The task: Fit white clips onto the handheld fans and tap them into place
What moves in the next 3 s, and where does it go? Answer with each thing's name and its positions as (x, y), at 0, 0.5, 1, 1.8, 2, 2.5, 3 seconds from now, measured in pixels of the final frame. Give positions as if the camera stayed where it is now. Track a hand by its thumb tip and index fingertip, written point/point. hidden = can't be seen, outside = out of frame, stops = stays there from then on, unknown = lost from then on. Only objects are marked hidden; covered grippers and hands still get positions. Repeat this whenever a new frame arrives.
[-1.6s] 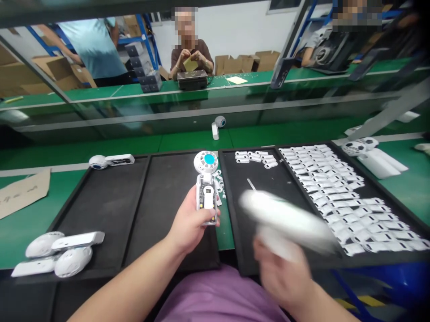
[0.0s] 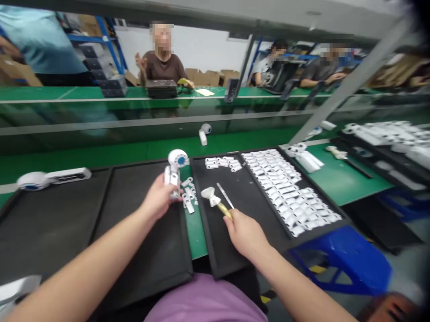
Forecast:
white handheld fan with blue center: (174, 173) (213, 136) stops
white handheld fan with blue center: (52, 178) hidden hidden (173, 204) (191, 203) (189, 200) (173, 192)
cloth-wrapped hammer with yellow handle: (227, 213) (236, 219) (236, 219) (236, 219) (236, 219) (237, 221) hidden
white plastic clip: hidden (238, 167) (239, 178) (209, 216) (199, 220) (189, 218) (176, 205)
right hand: (229, 218)/(230, 222) (238, 174)/(234, 167) (235, 179)/(235, 176) (205, 214)/(205, 204) (195, 223)/(196, 210) (205, 222)/(211, 201) unknown

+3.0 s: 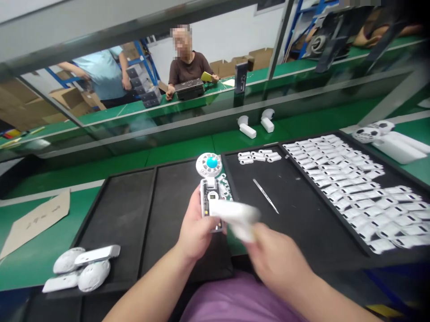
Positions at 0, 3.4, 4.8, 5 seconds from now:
white handheld fan with blue center: (211, 190) (206, 141) stops
cloth-wrapped hammer with yellow handle: hidden (268, 210) (275, 226) (264, 234)
white plastic clip: (213, 201) (206, 145) stops
white plastic clip: hidden (252, 231) (197, 211) (202, 215)

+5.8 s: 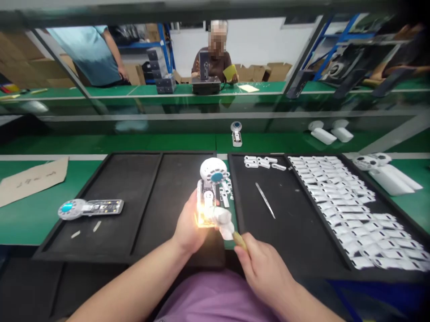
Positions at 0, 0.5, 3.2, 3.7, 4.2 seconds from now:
white handheld fan with blue center: (210, 192) (200, 193) hidden hidden (266, 136)
white handheld fan with blue center: (91, 208) (91, 208) hidden hidden (205, 195)
cloth-wrapped hammer with yellow handle: (240, 241) (276, 228) hidden hidden (277, 238)
white plastic clip: hidden hidden (277, 184) (298, 206) (294, 214)
left hand: (199, 199)/(210, 197) (212, 214)/(207, 196) unknown
right hand: (243, 258)/(242, 265) (271, 227)/(278, 242) (277, 184)/(273, 183) (301, 209)/(296, 202) (301, 216)/(288, 202)

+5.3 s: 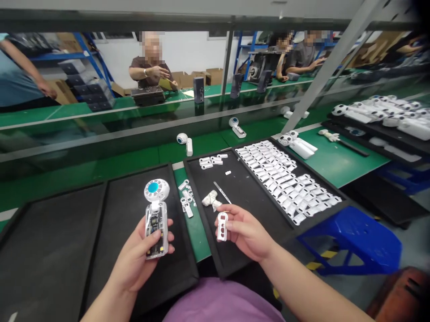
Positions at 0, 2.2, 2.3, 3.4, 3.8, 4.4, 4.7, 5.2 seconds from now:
white handheld fan with blue center: (157, 218) hidden hidden (121, 234) stops
white plastic clip: (222, 226) (229, 174) (227, 174) (214, 228) (214, 233) (205, 226) (202, 224) (204, 222)
small white button insert: (228, 173) hidden hidden (221, 236) (225, 239) (211, 233) (206, 231) hidden
right hand: (224, 224)/(218, 211) (224, 176)/(226, 173) (222, 177)/(223, 173) (214, 230)/(215, 215) (216, 233)/(216, 216) (211, 227)/(207, 225) (209, 237)/(203, 229) (213, 241)/(204, 232)

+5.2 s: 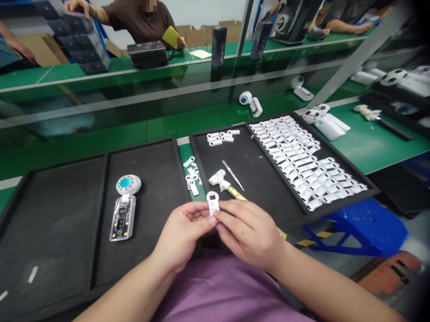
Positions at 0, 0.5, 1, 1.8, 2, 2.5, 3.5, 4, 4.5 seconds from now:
white handheld fan with blue center: (124, 207) (124, 207) (124, 207) (124, 207) (124, 207) (124, 207) hidden hidden (169, 186)
white plastic clip: (213, 204) (212, 207) (211, 208) (208, 211) (208, 212) (210, 214) hidden hidden (219, 208)
left hand: (221, 219)/(218, 207) (223, 221)/(217, 205) (217, 215)/(220, 214) (217, 223)/(213, 208) (216, 223)/(213, 209) (216, 218)/(218, 218) unknown

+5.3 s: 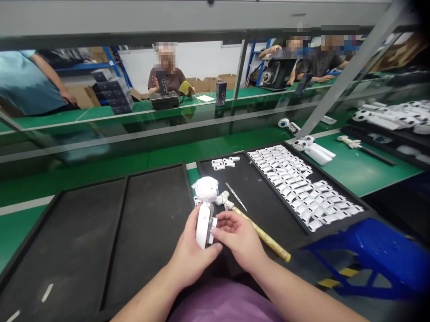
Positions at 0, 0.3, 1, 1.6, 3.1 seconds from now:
white handheld fan with blue center: (205, 212) (206, 213) (183, 199) (180, 204) (171, 209)
cloth-wrapped hammer with yellow handle: (254, 227) (254, 227) (238, 235) (219, 235) (249, 231)
white plastic clip: (213, 230) (212, 229) (191, 210) (185, 215) (177, 222)
left hand: (217, 243)/(199, 205) (215, 240)/(202, 205) (198, 225)/(191, 199) (173, 211)/(189, 201) (187, 220)/(185, 211)
right hand: (211, 231)/(217, 219) (210, 233)/(210, 219) (234, 242)/(235, 247) (223, 241)/(221, 245) (241, 226)/(248, 238)

